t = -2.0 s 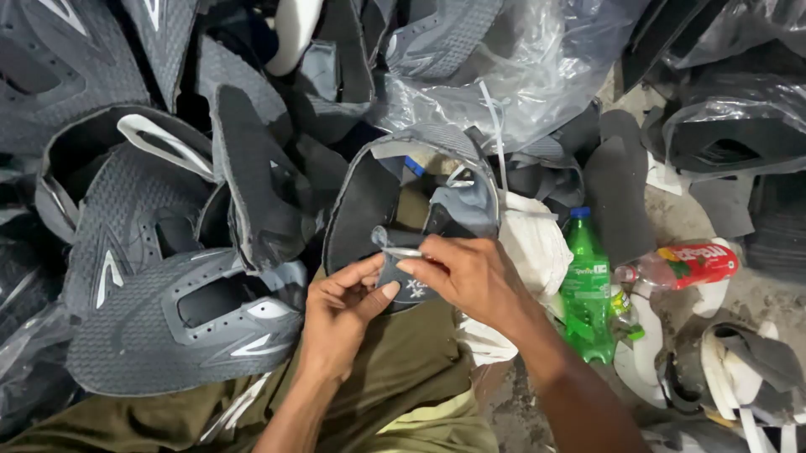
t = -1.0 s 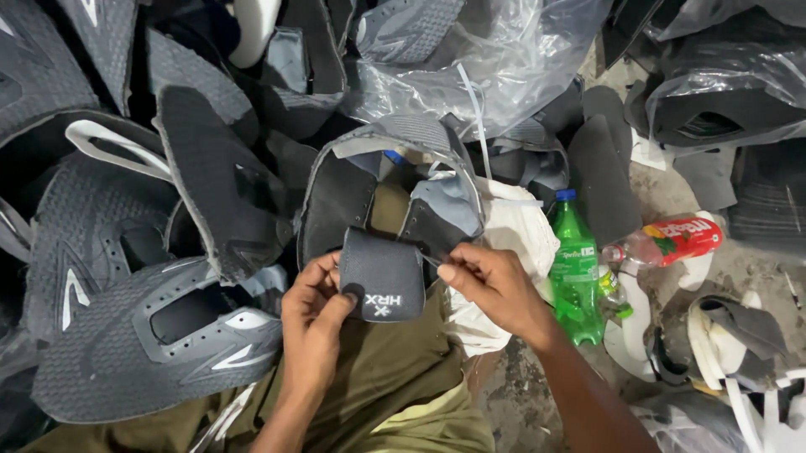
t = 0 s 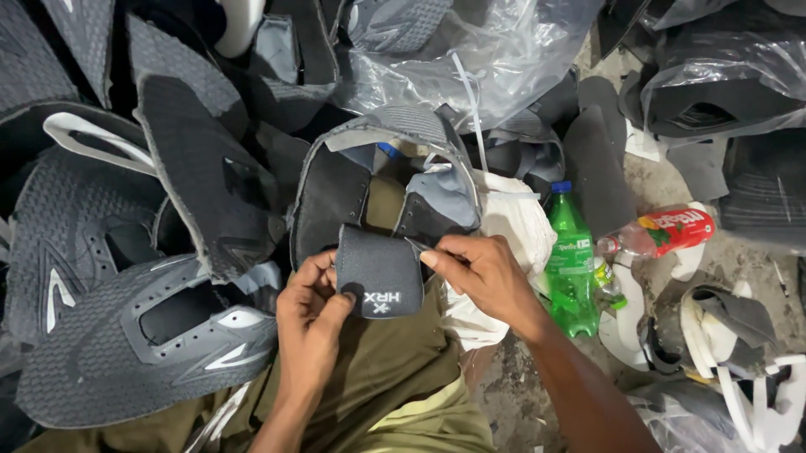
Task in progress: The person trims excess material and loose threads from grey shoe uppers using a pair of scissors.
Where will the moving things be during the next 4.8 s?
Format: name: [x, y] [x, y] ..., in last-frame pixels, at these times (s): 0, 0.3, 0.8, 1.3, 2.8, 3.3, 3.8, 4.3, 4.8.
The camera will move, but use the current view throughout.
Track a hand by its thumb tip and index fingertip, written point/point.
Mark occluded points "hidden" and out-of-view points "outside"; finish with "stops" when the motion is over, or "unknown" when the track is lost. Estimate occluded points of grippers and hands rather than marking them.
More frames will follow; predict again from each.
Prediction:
red-handled thread scissors: [424, 248] [432, 255] [421, 251] [423, 237] [385, 186] hidden hidden hidden [624, 229]
grey shoe upper: [383, 211] [384, 211] [383, 211] [381, 213] [383, 217] [395, 214] [369, 194] [431, 282] [489, 179]
left hand: [347, 296]/[351, 256] [347, 295]/[351, 256] [348, 294]/[350, 254] [350, 292]/[352, 254] [340, 261]/[302, 234] [336, 227]/[325, 223] [333, 238]/[322, 197] [313, 280]/[341, 275] [287, 247]/[272, 219]
right hand: [428, 258]/[443, 271] [444, 259]/[452, 277] [420, 259]/[439, 276] [428, 241]/[435, 270] [374, 194]/[402, 193] [504, 207]/[518, 195] [445, 208]/[444, 200] [524, 203]/[461, 206] [574, 228]/[584, 230]

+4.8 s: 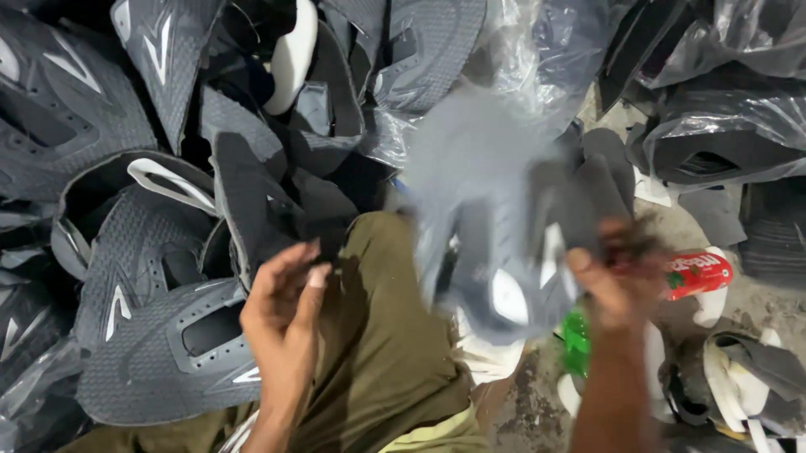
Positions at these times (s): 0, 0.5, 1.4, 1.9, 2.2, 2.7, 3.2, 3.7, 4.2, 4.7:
red-handled thread scissors: [620, 264] [501, 212] [569, 260] [492, 361] [510, 317] [450, 284] [447, 283] [454, 302] [452, 304] [444, 311]
grey shoe upper: [494, 220] [505, 178] [509, 191] [511, 198] stops
grey shoe upper: [426, 50] [426, 50] [566, 151] [402, 244] [384, 282] [399, 293] [398, 291] [400, 283] stops
left hand: [317, 276]/[307, 252] [299, 306]/[269, 294] [447, 278]/[430, 251] [366, 287]/[348, 239] [352, 302]/[330, 263] [429, 323]/[404, 280] [416, 303]/[409, 303] [366, 285]/[368, 291] [414, 296]/[400, 275] [408, 291]/[401, 292]
right hand: [573, 263]/[584, 265] [491, 214]/[503, 213] [603, 199]/[607, 202] [504, 342]/[481, 341] [493, 327]/[493, 305] [445, 293]/[441, 291] [444, 291]/[436, 289] [440, 316]/[446, 303] [436, 314]/[445, 303] [431, 326]/[444, 304]

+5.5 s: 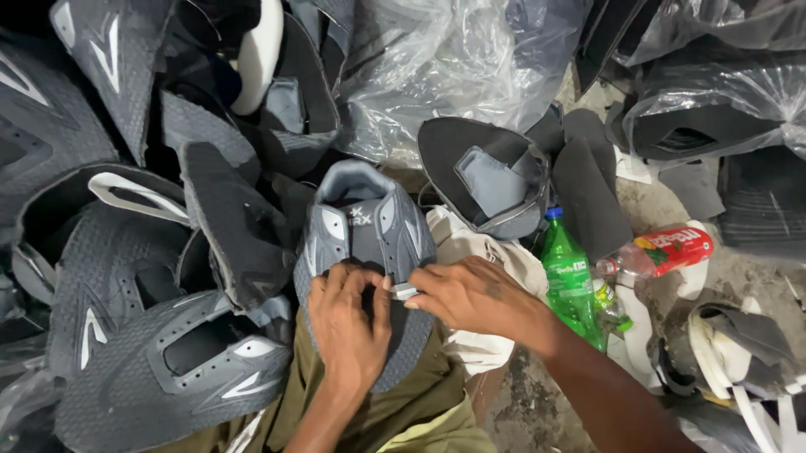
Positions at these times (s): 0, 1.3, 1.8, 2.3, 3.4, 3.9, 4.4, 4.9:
red-handled thread scissors: [411, 291] [400, 218] [427, 222] [423, 225] hidden [435, 267] [430, 253] hidden
grey shoe upper: [365, 274] [364, 286] [368, 282] [359, 286] [367, 291] [368, 300] [360, 290] [327, 269]
left hand: [384, 282]/[379, 286] [352, 241]/[354, 243] [272, 241]/[221, 213] [355, 254]/[357, 247] [344, 254]/[340, 251] [366, 261]/[361, 254] [308, 249]/[284, 234] [263, 244]/[268, 220]
right hand: [410, 306]/[424, 289] [388, 229]/[409, 223] [399, 237]/[423, 224] [397, 242]/[427, 227] [412, 260]/[426, 262] [419, 276]/[425, 265] [400, 269]/[431, 272] [422, 318]/[410, 311]

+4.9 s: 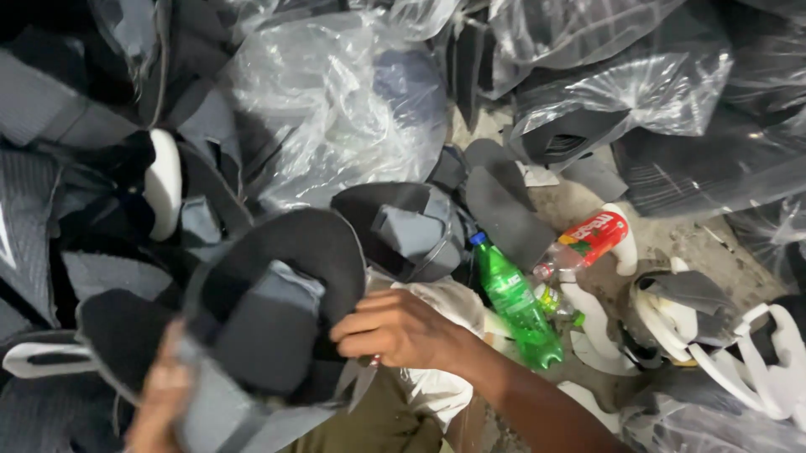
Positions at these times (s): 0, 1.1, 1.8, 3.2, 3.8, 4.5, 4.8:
red-handled thread scissors: hidden [432, 278] hidden hidden hidden [323, 328] [322, 330]
grey shoe upper: [271, 333] [320, 349] [310, 346] stops
left hand: [206, 328]/[211, 304] [275, 374]/[193, 353] [252, 325]/[207, 282] [226, 343]/[215, 338] [196, 363]/[208, 359] [234, 354]/[224, 345] [211, 364]/[220, 360]
right hand: [368, 352]/[352, 348] [404, 297]/[414, 295] [326, 344]/[296, 323] [310, 346]/[301, 341] [315, 333]/[307, 330] [300, 353]/[305, 310] [297, 362]/[303, 316]

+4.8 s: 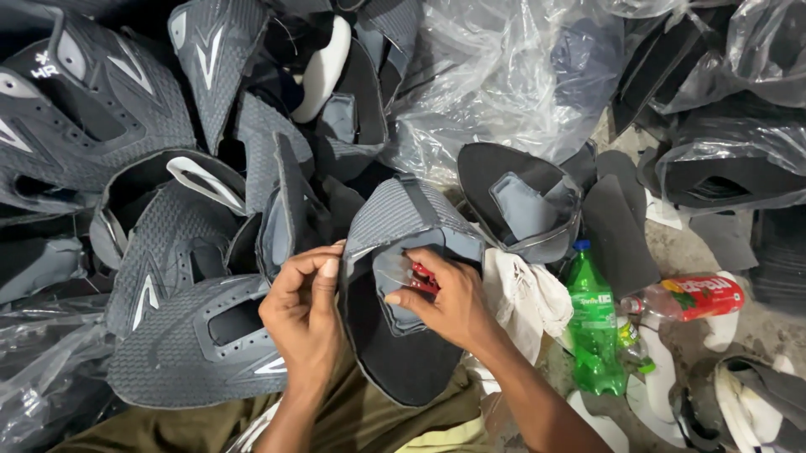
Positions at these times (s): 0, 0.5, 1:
red-handled thread scissors: [419, 277] [383, 271] [364, 270]
right hand: [389, 294]/[406, 257] [378, 292]/[398, 260] [364, 292]/[383, 265]

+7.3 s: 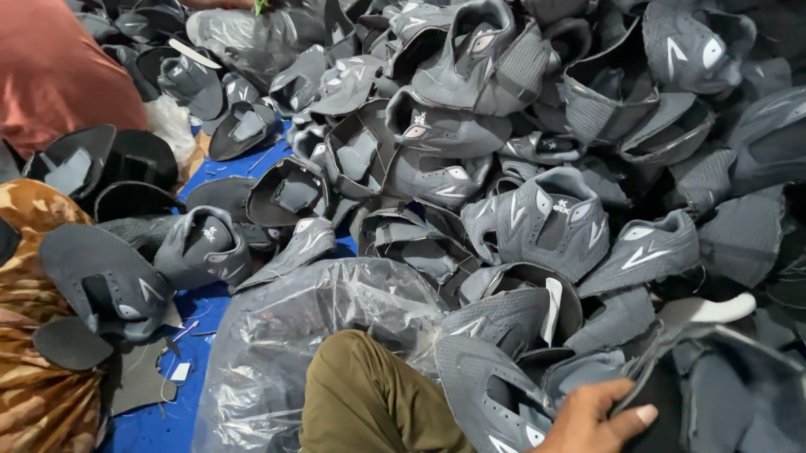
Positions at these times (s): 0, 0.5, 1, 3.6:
grey shoe upper: [712, 396] [711, 418] [711, 441] hidden

